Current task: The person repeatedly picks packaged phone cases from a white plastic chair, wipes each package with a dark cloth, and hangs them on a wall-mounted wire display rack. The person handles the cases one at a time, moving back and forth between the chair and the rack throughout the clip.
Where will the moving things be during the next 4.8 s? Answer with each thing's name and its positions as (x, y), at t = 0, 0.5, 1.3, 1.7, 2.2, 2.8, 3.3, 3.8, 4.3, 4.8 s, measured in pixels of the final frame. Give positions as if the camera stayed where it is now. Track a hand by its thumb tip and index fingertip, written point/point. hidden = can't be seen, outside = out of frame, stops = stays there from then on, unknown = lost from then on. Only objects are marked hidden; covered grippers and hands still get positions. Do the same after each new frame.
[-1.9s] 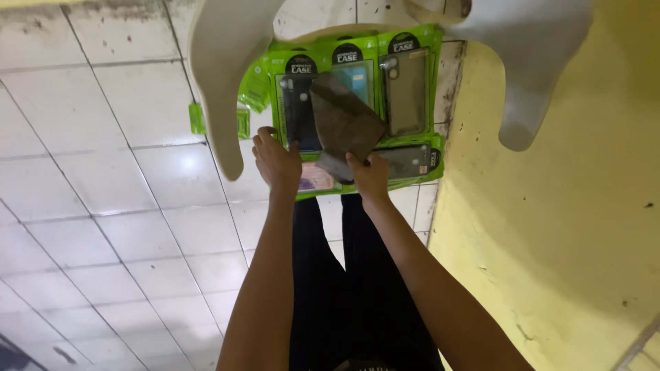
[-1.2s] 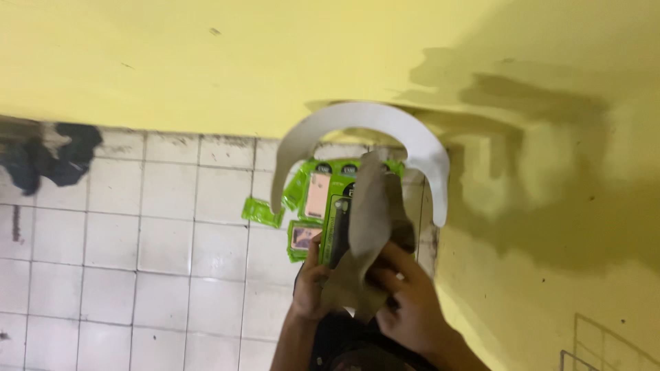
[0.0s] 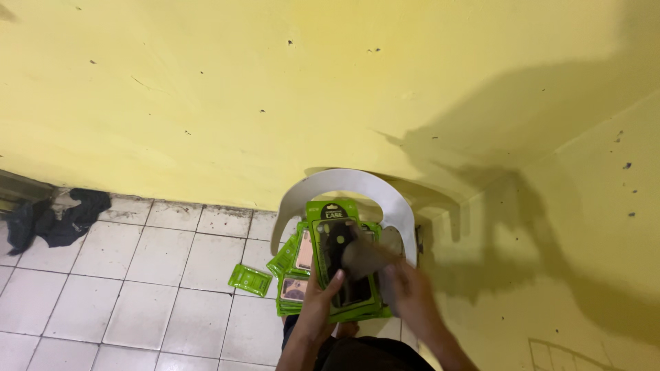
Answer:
dark brown-gray cloth: (369, 262) (338, 261) (382, 202) (308, 276) (344, 201) (339, 260) (322, 267) (333, 275) stops
black phone case in green package: (343, 260) (327, 239) (355, 279) (334, 228) (355, 281) (309, 318) (261, 345) (89, 357) outside hidden
left hand: (330, 270)/(333, 252) (338, 271)/(318, 243) (342, 266)/(371, 251) (301, 227)/(326, 197) (345, 276)/(339, 245) (301, 309)/(292, 303) (248, 336)/(248, 327) (71, 358)/(72, 337) outside unknown
right hand: (386, 272)/(381, 256) (351, 299)/(347, 274) (379, 240)/(377, 206) (317, 323)/(298, 285) (351, 235)/(351, 218) (344, 270)/(347, 265) (322, 301)/(325, 294) (110, 364)/(115, 335) outside unknown

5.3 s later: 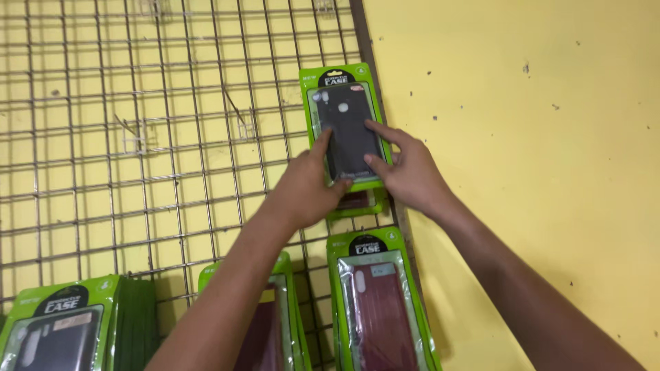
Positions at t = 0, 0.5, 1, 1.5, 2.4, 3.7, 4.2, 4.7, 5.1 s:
black phone case in green package: (345, 129) (341, 144) (347, 153) (328, 156) hidden hidden hidden hidden hidden
left hand: (352, 185)/(327, 123) (346, 195)/(328, 141) (350, 196)/(329, 161) (444, 256)/(418, 228) outside outside outside outside outside
right hand: (367, 157)/(367, 118) (367, 175)/(365, 139) (384, 187)/(381, 154) (503, 291)/(488, 260) outside outside outside outside outside

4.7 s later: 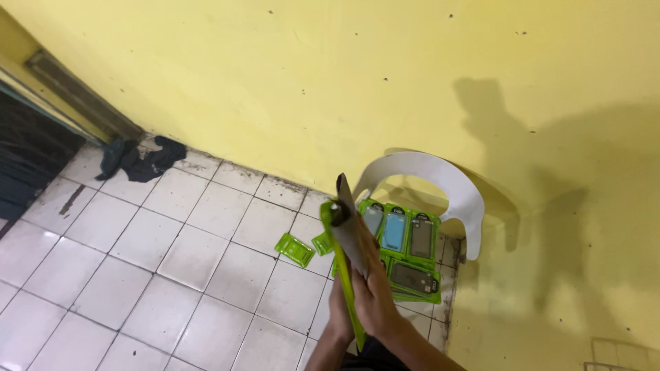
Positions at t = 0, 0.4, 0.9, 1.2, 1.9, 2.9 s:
dark brown-gray cloth: (351, 227) (341, 201) (304, 248) (332, 191) (343, 269) (382, 250)
peach phone case in green package: (343, 273) (348, 283) (321, 230) (330, 243) (338, 243) (345, 289)
left hand: (347, 267)/(354, 247) (320, 260)/(355, 244) (293, 237)/(326, 208) (315, 242)/(330, 215) (315, 249)/(342, 240) (325, 281)/(343, 286)
right hand: (350, 267)/(350, 231) (337, 244)/(339, 203) (306, 297)/(298, 256) (334, 230)/(337, 193) (353, 310)/(338, 280) (377, 265)/(379, 260)

